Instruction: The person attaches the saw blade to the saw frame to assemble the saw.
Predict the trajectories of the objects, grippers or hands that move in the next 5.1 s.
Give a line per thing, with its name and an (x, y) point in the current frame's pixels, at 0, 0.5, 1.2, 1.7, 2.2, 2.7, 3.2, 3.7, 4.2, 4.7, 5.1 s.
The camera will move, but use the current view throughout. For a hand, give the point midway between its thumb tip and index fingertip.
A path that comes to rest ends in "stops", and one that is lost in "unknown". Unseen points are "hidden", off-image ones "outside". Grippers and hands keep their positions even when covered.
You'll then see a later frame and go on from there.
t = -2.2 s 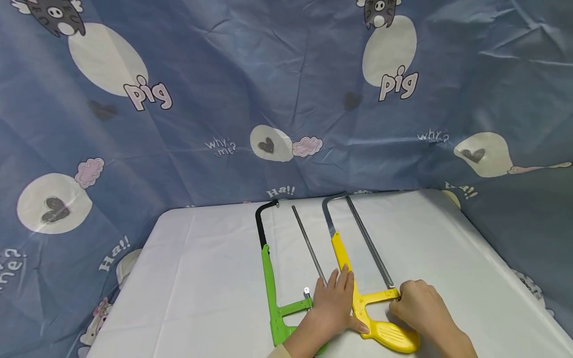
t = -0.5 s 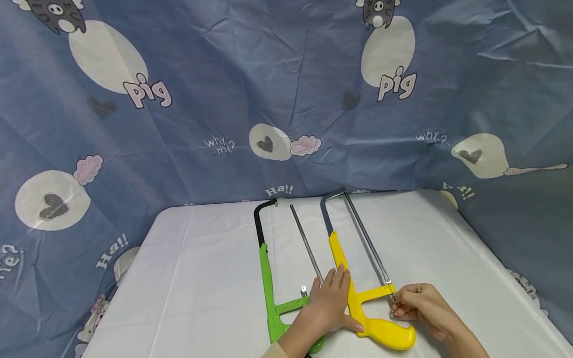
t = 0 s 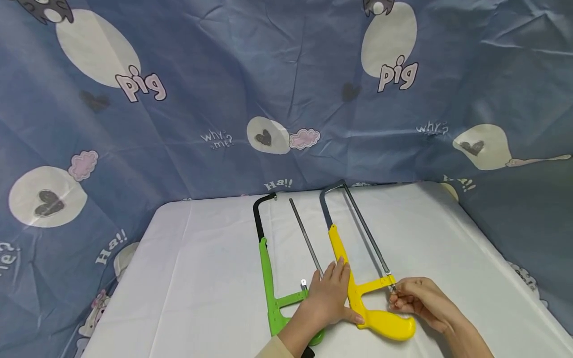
right hand: (388, 291) (385, 295) (389, 295) (383, 283) (369, 276) (363, 270) (356, 265) (345, 260) (335, 259) (323, 258) (313, 257)

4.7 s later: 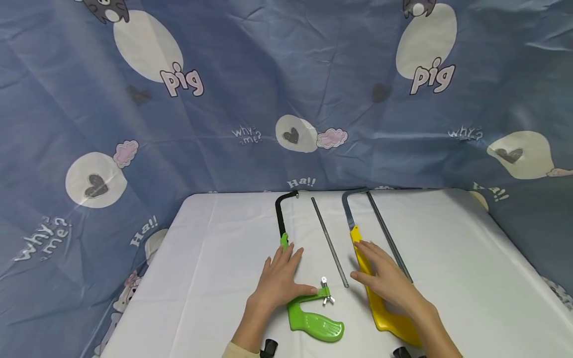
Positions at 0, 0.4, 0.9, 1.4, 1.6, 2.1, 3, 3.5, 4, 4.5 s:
left hand: (304, 268) (296, 270) (291, 276) (289, 281) (288, 283) unknown
right hand: (346, 258) (336, 255) (330, 259) (327, 264) (328, 265) (328, 267) (338, 275) (341, 275) (338, 273) (334, 264)

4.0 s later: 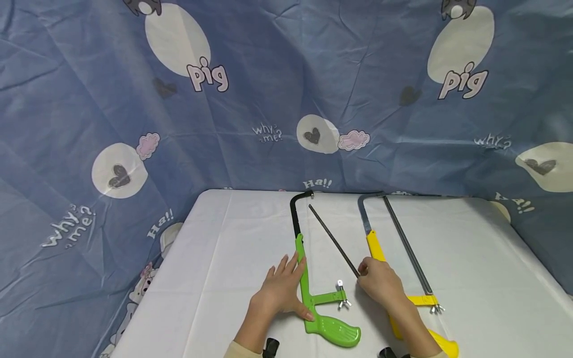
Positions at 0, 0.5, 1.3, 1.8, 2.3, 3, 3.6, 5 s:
thin metal saw blade: (338, 246) (337, 237) (336, 232) stops
right hand: (356, 277) (351, 268) (346, 258) (346, 261) (347, 264) (344, 260) stops

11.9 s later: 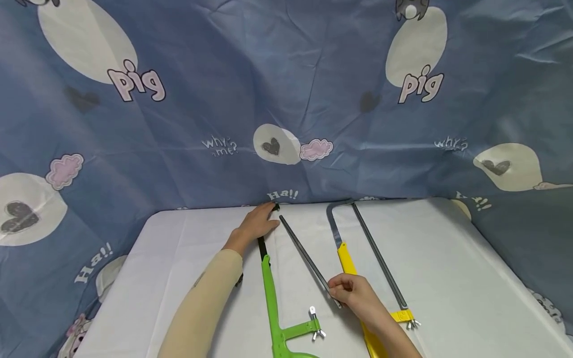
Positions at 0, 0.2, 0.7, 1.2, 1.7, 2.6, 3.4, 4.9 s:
thin metal saw blade: (309, 261) (309, 259) (309, 260) (309, 260) (309, 259) (306, 256) (303, 251) (301, 251)
left hand: (270, 211) (271, 208) (272, 204) (271, 204) (272, 204) (272, 206) (266, 206) (267, 248)
right hand: (321, 289) (322, 288) (322, 287) (322, 288) (320, 286) (317, 284) (314, 280) (311, 279)

